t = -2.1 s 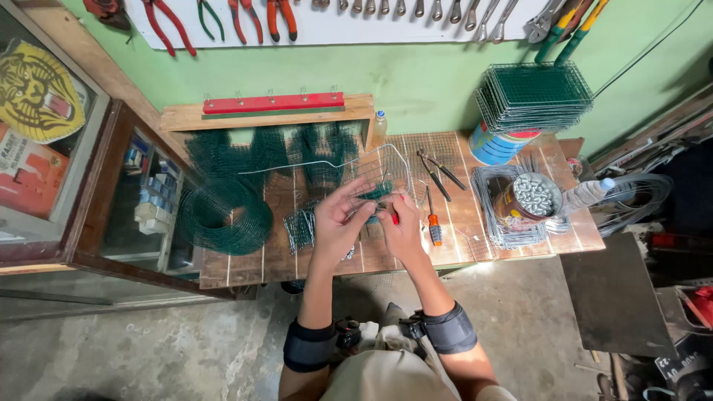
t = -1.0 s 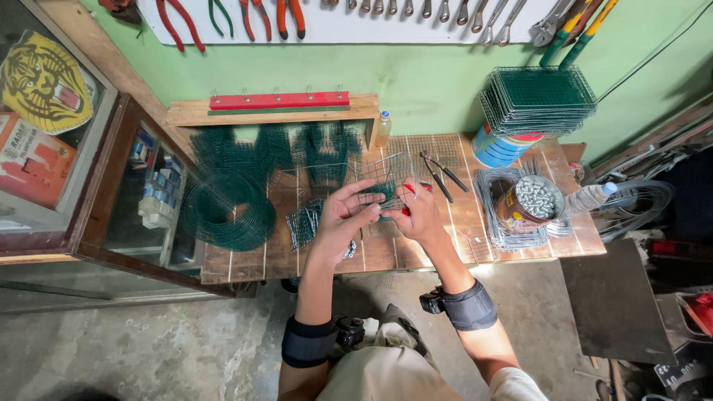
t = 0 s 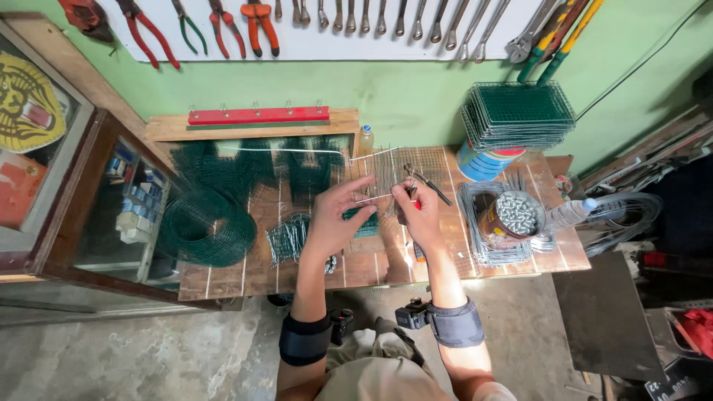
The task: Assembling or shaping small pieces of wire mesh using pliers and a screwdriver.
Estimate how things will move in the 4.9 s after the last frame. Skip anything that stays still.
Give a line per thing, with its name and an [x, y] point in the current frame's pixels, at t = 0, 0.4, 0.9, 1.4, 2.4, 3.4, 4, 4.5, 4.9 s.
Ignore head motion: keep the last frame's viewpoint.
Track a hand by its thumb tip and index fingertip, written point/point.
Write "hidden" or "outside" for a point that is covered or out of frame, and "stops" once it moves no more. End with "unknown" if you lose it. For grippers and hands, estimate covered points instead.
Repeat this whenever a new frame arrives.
wire mesh piece with bent wire frame: [370, 173] [409, 155] [421, 163] [445, 160] [441, 153] [430, 156] [430, 156] [442, 151] [436, 158]
small red-handled pliers: [414, 197] [446, 181] [456, 189] [473, 184] [472, 178] [467, 184] [468, 185] [473, 180] [463, 191]
left hand: [373, 210]/[373, 176] [394, 194]/[391, 167] [410, 196]/[408, 181] [424, 191]/[426, 176] [425, 177]/[415, 178] [411, 178]/[400, 175] [412, 178]/[394, 171] [429, 181]/[427, 167] [419, 179]/[414, 172]
right hand: [397, 190]/[398, 198] [428, 172]/[429, 183] [439, 181]/[438, 189] [458, 178]/[458, 191] [458, 169]/[457, 180] [450, 174]/[450, 186] [451, 174]/[450, 187] [461, 170]/[460, 185] [447, 178]/[448, 188]

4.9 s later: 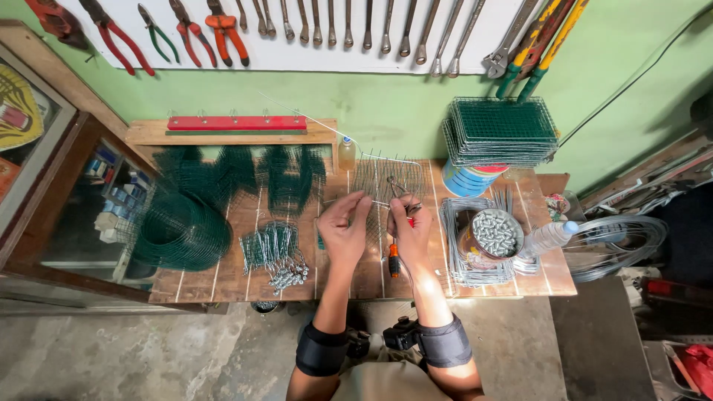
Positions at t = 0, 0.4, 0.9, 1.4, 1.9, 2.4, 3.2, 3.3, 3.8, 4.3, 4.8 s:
wire mesh piece with bent wire frame: [384, 180] [383, 180] [378, 183] [389, 179] [376, 180] [379, 179] [374, 181] [374, 181] [370, 182] [369, 183] [356, 174]
left hand: [367, 201]/[363, 193] [370, 206]/[350, 174] [365, 205]/[341, 186] [385, 216]/[377, 186] [371, 206]/[365, 189] [377, 206]/[375, 186] [375, 210]/[370, 188] [376, 208]/[371, 188] [372, 209]/[367, 192] [376, 211]/[373, 196] [364, 204]/[358, 190]
right hand: [395, 201]/[396, 212] [401, 201]/[403, 209] [390, 205]/[392, 213] [402, 198]/[403, 213] [388, 203]/[389, 216] [395, 201]/[395, 212] [388, 203]/[390, 214] [387, 203]/[390, 214] [384, 217]/[380, 207] [387, 207]/[384, 209] [387, 207]/[377, 210]

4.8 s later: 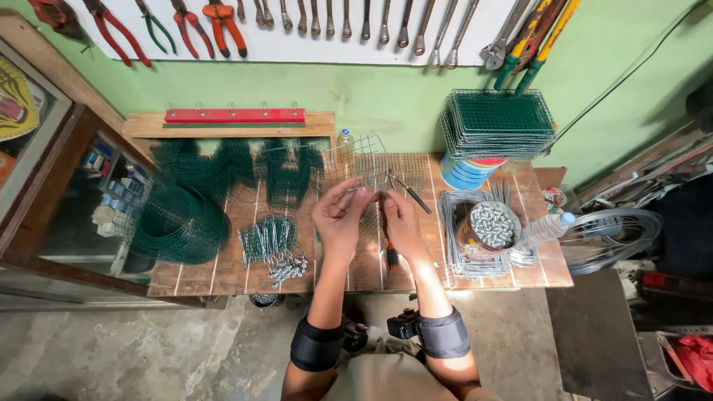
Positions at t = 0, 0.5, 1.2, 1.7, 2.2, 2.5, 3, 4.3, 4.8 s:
wire mesh piece with bent wire frame: [356, 164] [351, 170] [352, 172] [360, 171] [364, 164] [371, 167] [373, 171] stops
left hand: [364, 193]/[358, 179] [365, 194]/[360, 185] [366, 193]/[361, 186] [374, 191]/[369, 183] [372, 192]/[361, 172] [381, 197]/[370, 177] [382, 199]/[374, 179] [384, 202]/[380, 183] [381, 203]/[378, 185]
right hand: [387, 197]/[377, 200] [377, 196]/[375, 209] [378, 196]/[374, 213] [386, 194]/[380, 209] [388, 199]/[388, 192] [393, 198]/[394, 191] stops

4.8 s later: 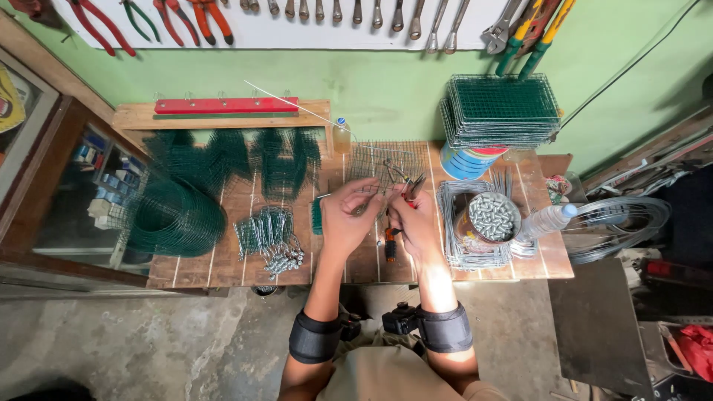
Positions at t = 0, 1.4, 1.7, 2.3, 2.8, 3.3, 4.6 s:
wire mesh piece with bent wire frame: [373, 169] [360, 156] [361, 156] [363, 159] [354, 159] [334, 161] [310, 186]
small red-handled pliers: [410, 195] [407, 187] [406, 191] [407, 197] [401, 199] [384, 201] [362, 227]
left hand: [379, 198]/[375, 179] [351, 197]/[343, 170] [348, 190]/[345, 170] [346, 186]/[343, 177] [340, 187]/[335, 179] [321, 188]/[319, 181] [310, 214]/[304, 195]
right hand: [392, 196]/[392, 190] [396, 176]/[387, 181] [395, 178]/[385, 182] [394, 185]/[385, 187] [387, 187]/[379, 186] [370, 188]/[363, 191] [348, 215]/[345, 217]

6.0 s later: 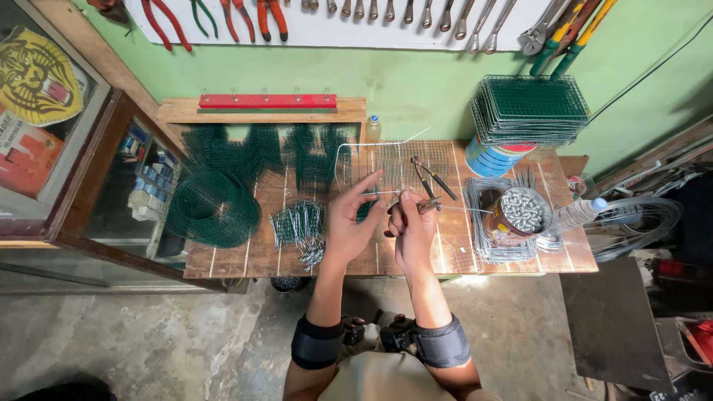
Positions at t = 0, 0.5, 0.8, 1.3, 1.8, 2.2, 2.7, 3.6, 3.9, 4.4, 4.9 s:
wire mesh piece with bent wire frame: [370, 168] [370, 168] [367, 170] [368, 171] [365, 175] [366, 170] [361, 174] [362, 175] [368, 173] [360, 185] [340, 165]
small red-handled pliers: [418, 208] [421, 212] [416, 214] [416, 215] [414, 215] [419, 211] [415, 209] [411, 207] [417, 201] [405, 190] [438, 192]
left hand: [383, 202]/[378, 171] [383, 205]/[377, 173] [376, 195]/[373, 177] [379, 199]/[376, 177] [373, 197]/[373, 181] [387, 203]/[381, 173] [379, 195]/[374, 179] [379, 198]/[376, 181] [362, 191]/[322, 154] [334, 178]/[357, 163] [311, 163]/[321, 139]
right hand: [407, 195]/[403, 198] [406, 198]/[397, 197] [398, 200]/[392, 200] [398, 201]/[394, 203] [395, 202]/[389, 204] [401, 199]/[396, 201] [393, 200]/[391, 204] [394, 199]/[390, 203] [403, 197]/[396, 199] [399, 190]/[400, 199] [447, 183]/[443, 189]

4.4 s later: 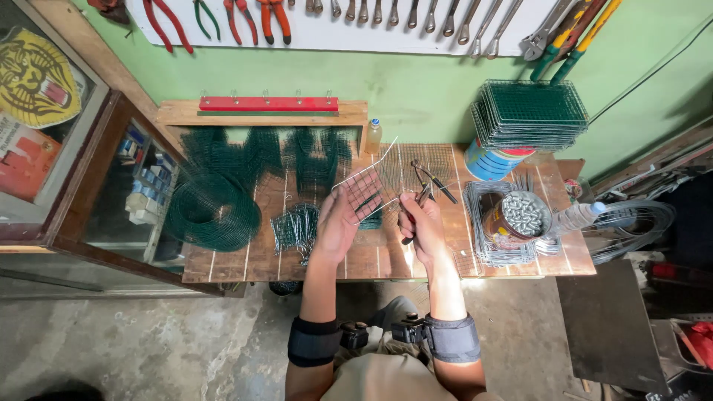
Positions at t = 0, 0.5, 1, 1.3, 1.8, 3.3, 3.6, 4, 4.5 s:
wire mesh piece with bent wire frame: [365, 192] [346, 172] [353, 165] [358, 166] [361, 159] [386, 182] [385, 182] [383, 187] [380, 191]
small red-handled pliers: [420, 203] [445, 200] [443, 230] [442, 226] [448, 238] stops
orange and black screwdriver: hidden [419, 230] [419, 230] [419, 230] [415, 230] [451, 192] stops
left hand: [341, 186]/[363, 170] [317, 170]/[326, 146] [317, 165]/[333, 135] [332, 159]/[345, 151] [370, 170]/[372, 164] [388, 180]/[389, 161] [386, 182]/[388, 164] [385, 184]/[386, 167] [382, 187]/[385, 174]
right hand: [405, 197]/[405, 205] [450, 188]/[445, 194] [436, 230]/[440, 226] [435, 235]/[440, 225] [407, 243]/[422, 235] [459, 207]/[456, 186] stops

